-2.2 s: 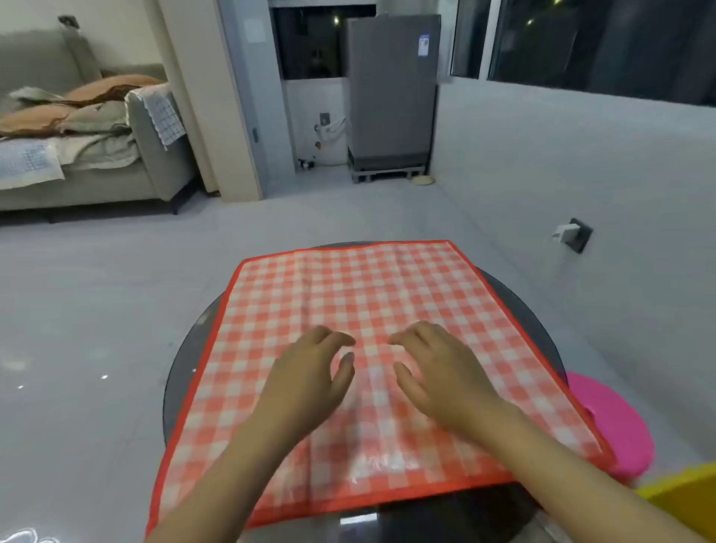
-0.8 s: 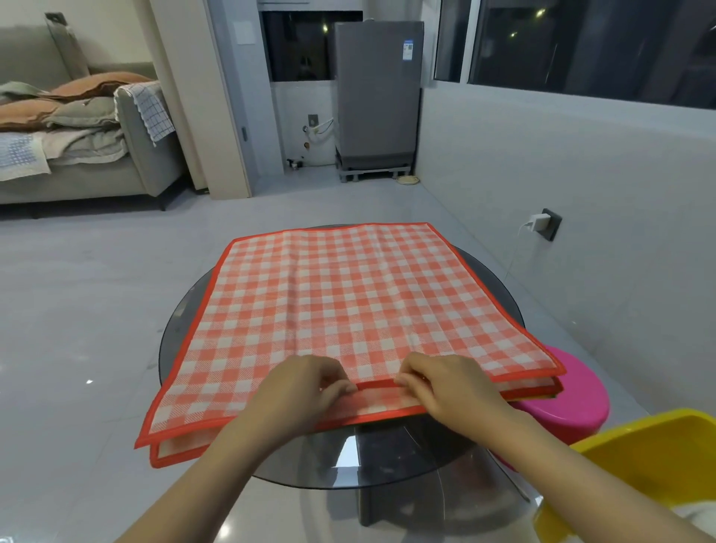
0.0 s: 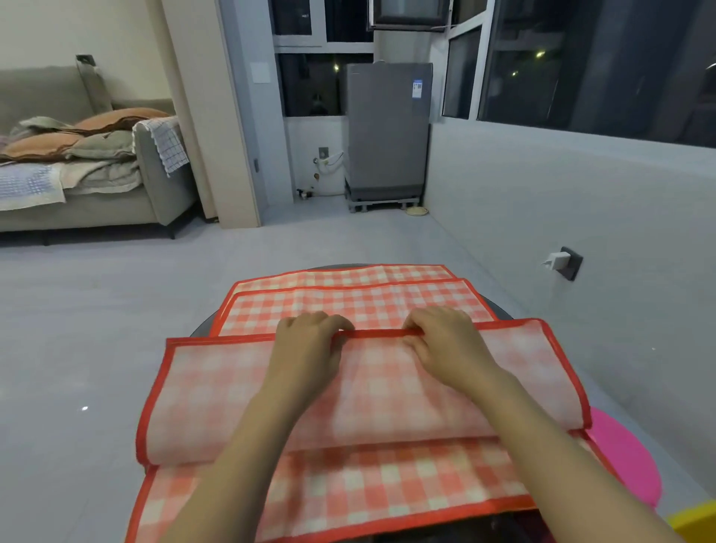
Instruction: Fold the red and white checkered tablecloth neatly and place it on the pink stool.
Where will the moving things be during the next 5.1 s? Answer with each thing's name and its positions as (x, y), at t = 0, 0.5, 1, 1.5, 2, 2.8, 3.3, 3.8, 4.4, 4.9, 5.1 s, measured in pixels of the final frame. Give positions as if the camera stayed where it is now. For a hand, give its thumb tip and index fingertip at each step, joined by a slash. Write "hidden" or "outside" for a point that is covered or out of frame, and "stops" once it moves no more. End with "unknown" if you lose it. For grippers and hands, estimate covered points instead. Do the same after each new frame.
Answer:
red and white checkered tablecloth: (364, 369) (363, 349) (361, 352) (363, 349) (363, 351) (358, 353) (354, 364) (349, 367) (366, 412) (366, 422) (369, 424)
left hand: (344, 330)/(354, 322) (359, 349)/(361, 332) (367, 370)/(361, 338) (371, 371)/(364, 339) (360, 372)/(350, 342) (319, 307)/(322, 298) (315, 284)/(316, 285) (311, 268)/(306, 273) (314, 443)/(310, 447) (326, 504)/(313, 502) (355, 452)/(345, 454)
right hand: (403, 330)/(403, 325) (388, 330)/(385, 332) (385, 359)/(379, 335) (464, 360)/(465, 335) (399, 365)/(395, 337) (385, 304)/(380, 297) (374, 286)/(377, 283) (382, 261)/(383, 263) (421, 424)/(423, 425) (421, 475)/(428, 469) (411, 448)/(421, 447)

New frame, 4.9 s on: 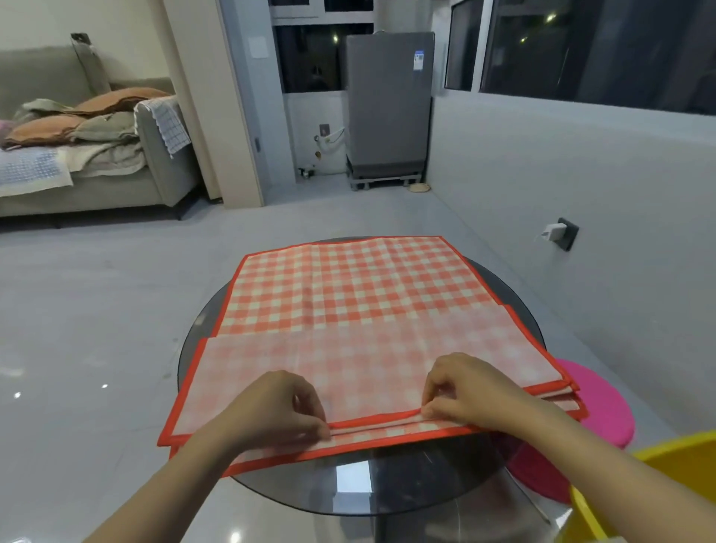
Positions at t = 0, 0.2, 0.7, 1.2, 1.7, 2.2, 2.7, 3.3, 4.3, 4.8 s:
red and white checkered tablecloth: (367, 369) (370, 371) (368, 374) (359, 377) (366, 370) (372, 372) (384, 367) (378, 372) (419, 363) (428, 363)
left hand: (333, 430)/(323, 429) (358, 390)/(349, 392) (372, 348)/(360, 316) (371, 349)/(361, 316) (356, 343)/(355, 316) (285, 349)/(280, 322) (275, 353)/(252, 326) (220, 333)/(206, 312) (393, 329)/(371, 314) (375, 314)/(380, 315)
right hand: (414, 407)/(421, 404) (405, 387)/(414, 387) (373, 343)/(368, 316) (449, 322)/(453, 299) (372, 341)/(368, 312) (366, 353)/(366, 320) (317, 376)/(312, 343) (306, 411)/(306, 347) (394, 337)/(393, 345) (410, 371)/(409, 335)

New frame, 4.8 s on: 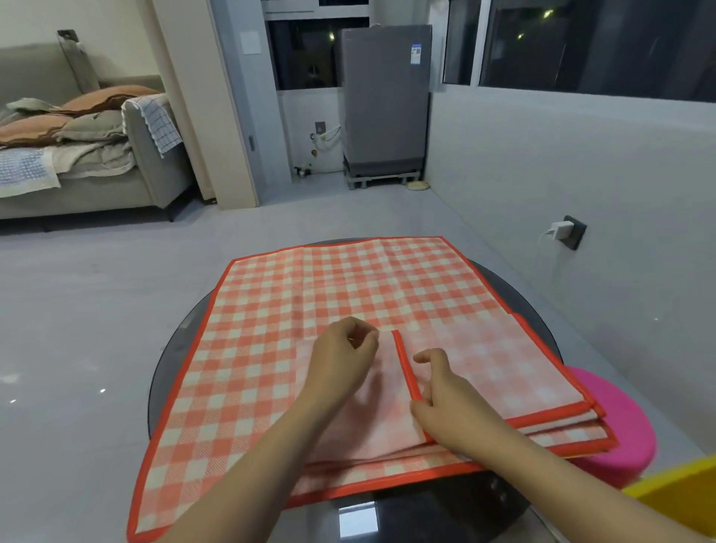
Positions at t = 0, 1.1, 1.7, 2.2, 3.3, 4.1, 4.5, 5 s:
red and white checkered tablecloth: (431, 383) (432, 367) (430, 367) (433, 365) (427, 357) (418, 395) (419, 414) (416, 418)
left hand: (371, 329)/(376, 329) (408, 387)/(398, 344) (412, 390)/(403, 344) (418, 376)/(409, 360) (379, 316)/(375, 326) (329, 328)/(345, 347) (354, 353)/(366, 361) (405, 395)/(394, 348)
right hand: (411, 395)/(409, 352) (461, 349)/(438, 329) (430, 394)/(437, 348) (447, 379)/(442, 350) (477, 326)/(479, 330) (466, 325)/(454, 346) (449, 348)/(444, 349) (417, 393)/(404, 353)

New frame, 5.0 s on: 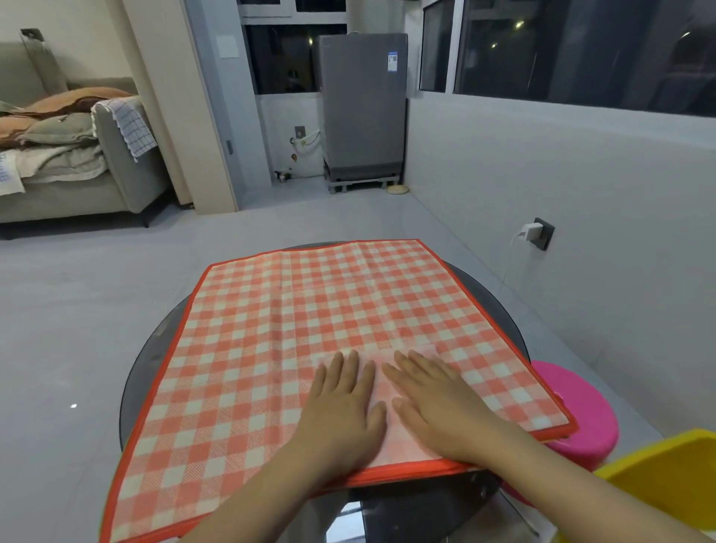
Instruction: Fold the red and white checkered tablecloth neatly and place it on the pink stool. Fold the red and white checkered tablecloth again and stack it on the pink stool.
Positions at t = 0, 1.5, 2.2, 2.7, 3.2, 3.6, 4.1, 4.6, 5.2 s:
red and white checkered tablecloth: (392, 414) (386, 408) (390, 404) (497, 373) (659, 336) (627, 360) (560, 397) (560, 401) (587, 411)
left hand: (380, 392)/(370, 347) (387, 485)/(391, 466) (396, 459)/(399, 441) (429, 305)/(447, 311) (575, 325)/(554, 301) (568, 360)/(552, 340) (544, 402)/(518, 375) (546, 411)/(518, 381) (639, 344)/(623, 302)
right hand: (392, 390)/(379, 351) (423, 482)/(412, 459) (426, 445)/(414, 433) (543, 330)/(540, 316) outside/(715, 300) (662, 348)/(667, 325) (574, 403)/(582, 382) (573, 407)/(583, 385) (633, 328)/(623, 314)

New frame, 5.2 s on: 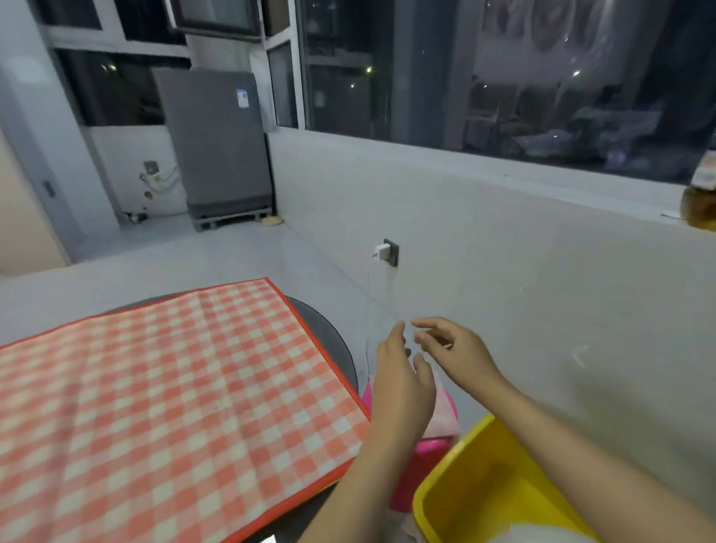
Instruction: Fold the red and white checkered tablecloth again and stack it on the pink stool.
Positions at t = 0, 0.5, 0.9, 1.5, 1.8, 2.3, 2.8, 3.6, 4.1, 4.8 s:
red and white checkered tablecloth: (162, 397) (162, 397) (176, 396) (174, 402) (165, 398) (196, 417) (198, 419) (176, 420) (161, 426) (164, 424)
left hand: (416, 351)/(403, 315) (181, 453)/(188, 400) outside outside (71, 495)/(73, 497) (69, 410)/(82, 410) (102, 417)/(118, 404) (125, 476)/(117, 429) (105, 501)/(127, 429) outside/(18, 469)
right hand: (416, 336)/(407, 325) (237, 415)/(223, 403) outside/(162, 530) (158, 530)/(173, 524) (125, 473)/(146, 470) (151, 389)/(157, 390) (167, 390)/(170, 395) (156, 456)/(157, 414) (259, 401)/(269, 365) (148, 454)/(151, 411)

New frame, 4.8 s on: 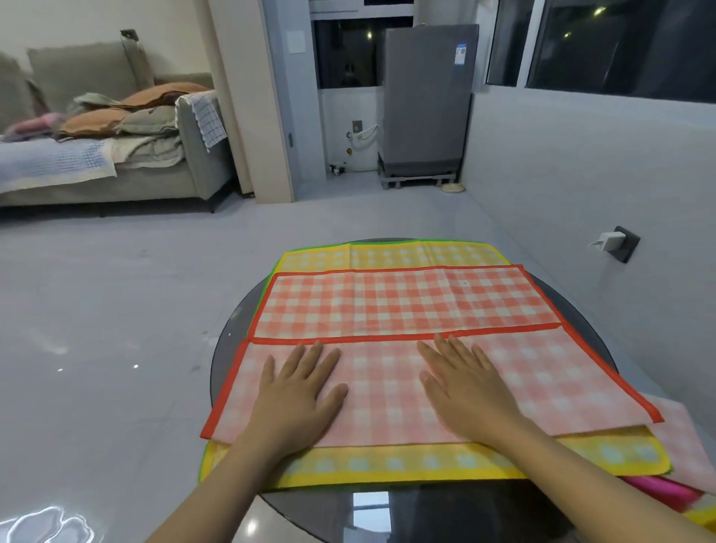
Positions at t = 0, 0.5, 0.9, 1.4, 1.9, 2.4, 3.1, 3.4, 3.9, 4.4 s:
red and white checkered tablecloth: (405, 347) (402, 348) (402, 348) (401, 354) (412, 349) (412, 381) (412, 389) (411, 389) (405, 391) (391, 393)
left hand: (345, 386)/(338, 341) (330, 361)/(326, 335) (360, 280)/(361, 274) (357, 258)/(356, 263) (360, 276)/(357, 282) (381, 425)/(374, 429) (394, 442)/(376, 435) (408, 375)/(409, 362) (417, 372)/(405, 328) (419, 372)/(407, 328)
right hand: (423, 368)/(419, 334) (422, 356)/(417, 331) (421, 277)/(415, 272) (427, 258)/(426, 264) (454, 261)/(456, 266) (475, 411)/(484, 415) (468, 441)/(479, 443) (464, 446)/(477, 440) (429, 362)/(422, 340) (506, 342)/(514, 313)

